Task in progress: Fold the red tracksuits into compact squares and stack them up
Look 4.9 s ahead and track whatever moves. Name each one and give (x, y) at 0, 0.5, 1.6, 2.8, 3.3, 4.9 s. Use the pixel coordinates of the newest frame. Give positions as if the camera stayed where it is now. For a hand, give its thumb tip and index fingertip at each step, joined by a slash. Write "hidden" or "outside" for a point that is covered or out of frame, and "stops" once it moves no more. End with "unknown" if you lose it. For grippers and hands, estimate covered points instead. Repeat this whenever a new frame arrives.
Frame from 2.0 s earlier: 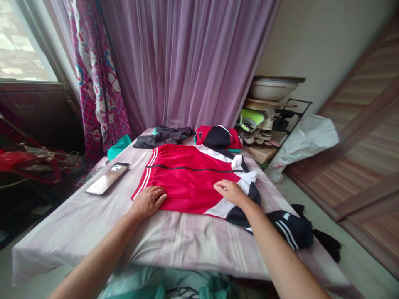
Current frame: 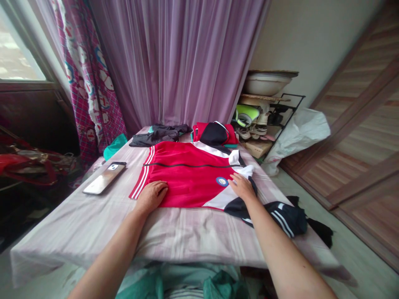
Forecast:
red tracksuit jacket with navy sleeves: (195, 174) (195, 174) (195, 175) (193, 175) (194, 174) (198, 163)
right hand: (230, 180)/(229, 175) (230, 180)/(227, 178) (271, 182)/(271, 182) (254, 181)/(251, 181) (277, 187)/(276, 187) (244, 142)/(250, 135)

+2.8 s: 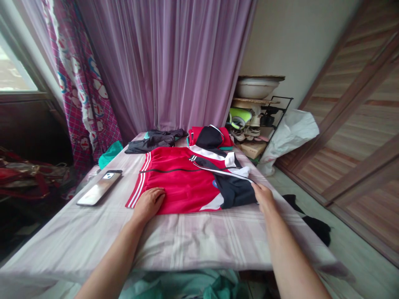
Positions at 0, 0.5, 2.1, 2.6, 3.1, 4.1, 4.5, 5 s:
red tracksuit jacket with navy sleeves: (190, 179) (191, 179) (195, 167) (196, 167) (196, 172) stops
right hand: (250, 182)/(248, 183) (273, 188)/(272, 187) (238, 144)/(244, 138) (247, 178)/(246, 180) (255, 187)/(255, 180) (214, 142)/(217, 136) (220, 175)/(217, 170) (220, 181)/(220, 174)

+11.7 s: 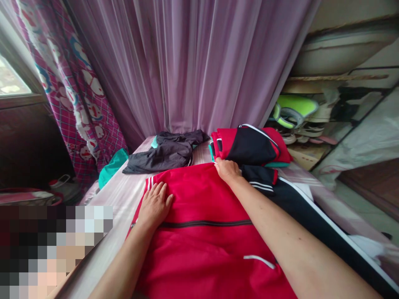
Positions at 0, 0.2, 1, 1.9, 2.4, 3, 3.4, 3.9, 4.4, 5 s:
red tracksuit jacket with navy sleeves: (228, 224) (225, 223) (227, 222) (235, 225) (234, 227) (239, 231) (240, 234) (240, 234) (239, 232) (236, 232)
left hand: (171, 195)/(167, 184) (172, 195)/(167, 184) (175, 195)/(169, 183) (164, 197)/(168, 189) (139, 245)/(135, 237) (126, 250)/(121, 252) (158, 259)/(161, 234) (170, 264)/(169, 235) (169, 267)/(170, 241) (259, 208)/(254, 198)
right hand: (216, 165)/(217, 164) (216, 165)/(217, 164) (205, 184)/(206, 174) (268, 239)/(262, 218) (275, 238)/(266, 222) (283, 252)/(273, 231) (282, 252)/(273, 230) (314, 247)/(294, 232) (334, 249)/(315, 237) (353, 252)/(341, 239)

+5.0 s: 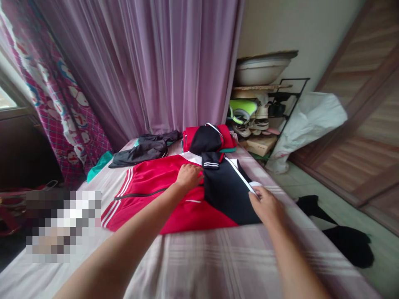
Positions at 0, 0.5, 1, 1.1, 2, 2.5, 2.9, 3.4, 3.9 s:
red tracksuit jacket with navy sleeves: (190, 194) (191, 197) (193, 190) (191, 190) (183, 193) stops
left hand: (203, 176)/(202, 172) (215, 168)/(213, 167) (166, 148)/(166, 146) (147, 152)/(148, 150) (126, 205)/(130, 200) (153, 209)/(151, 198) (155, 208)/(152, 198) stops
right hand: (252, 192)/(250, 189) (252, 192)/(249, 190) (255, 209)/(248, 192) (257, 211)/(249, 195) (249, 209)/(236, 195) (181, 203)/(181, 192) (238, 194)/(236, 192) (200, 190)/(200, 183) (203, 199)/(204, 189)

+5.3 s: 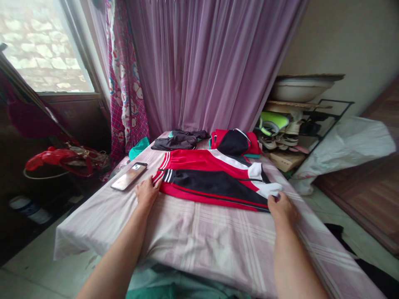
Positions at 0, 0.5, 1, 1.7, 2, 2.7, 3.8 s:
left hand: (160, 179)/(152, 177) (160, 179)/(154, 182) (160, 179)/(155, 175) (173, 183)/(174, 176) (181, 190)/(181, 182) stops
right hand: (270, 194)/(276, 191) (268, 197)/(273, 196) (272, 198)/(274, 194) (273, 195)/(276, 185) (230, 194)/(231, 182) (225, 198)/(223, 191) (228, 197)/(225, 193)

